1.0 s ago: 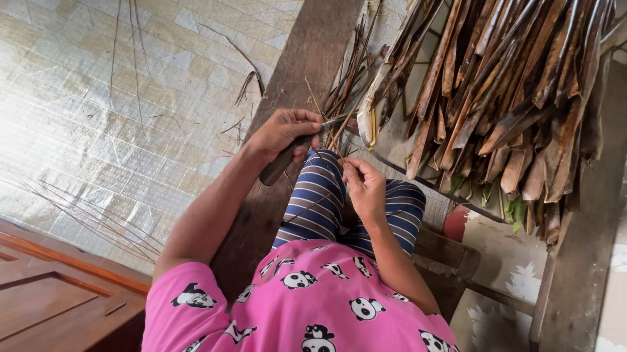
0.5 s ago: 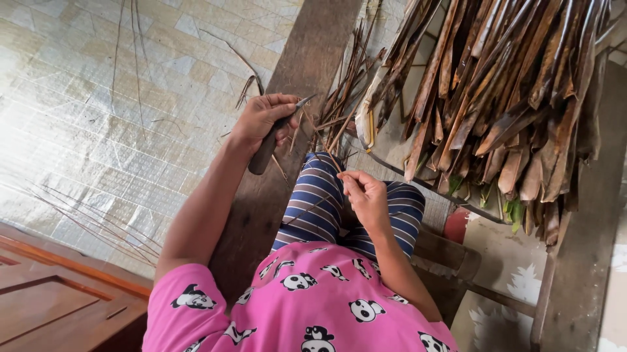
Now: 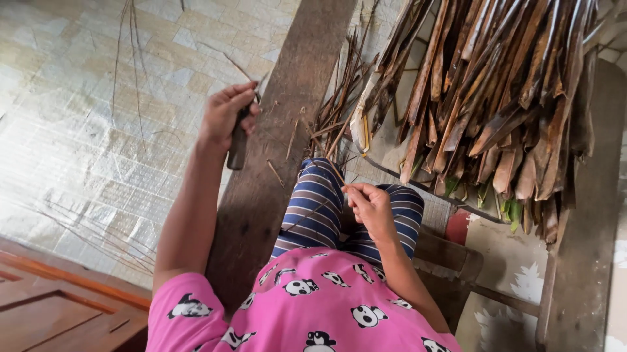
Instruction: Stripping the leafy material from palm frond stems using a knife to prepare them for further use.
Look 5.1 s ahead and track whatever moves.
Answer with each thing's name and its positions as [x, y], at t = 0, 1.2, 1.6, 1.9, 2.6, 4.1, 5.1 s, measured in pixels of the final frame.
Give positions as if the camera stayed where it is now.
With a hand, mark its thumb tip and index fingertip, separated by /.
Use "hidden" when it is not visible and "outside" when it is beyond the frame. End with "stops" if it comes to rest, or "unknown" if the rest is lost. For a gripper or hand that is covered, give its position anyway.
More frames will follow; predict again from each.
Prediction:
knife with dark wooden handle: [242, 122] [258, 136] [293, 167] [295, 170] [261, 135] [278, 152] [294, 166]
thin palm leaf midrib: [325, 158] [320, 156] [322, 122] [315, 118] [318, 157] [320, 142] [320, 130]
left hand: [252, 92]/[255, 86] [266, 102]/[267, 99] [317, 143]/[323, 138] [322, 147]/[325, 145] [268, 101]/[269, 99] [297, 121]/[301, 119] [320, 143]/[324, 141]
right hand: [350, 190]/[344, 188] [339, 184]/[333, 183] [339, 160]/[330, 159] [336, 155]/[328, 156] [344, 190]/[337, 190] [344, 179]/[337, 178] [341, 170]/[333, 171]

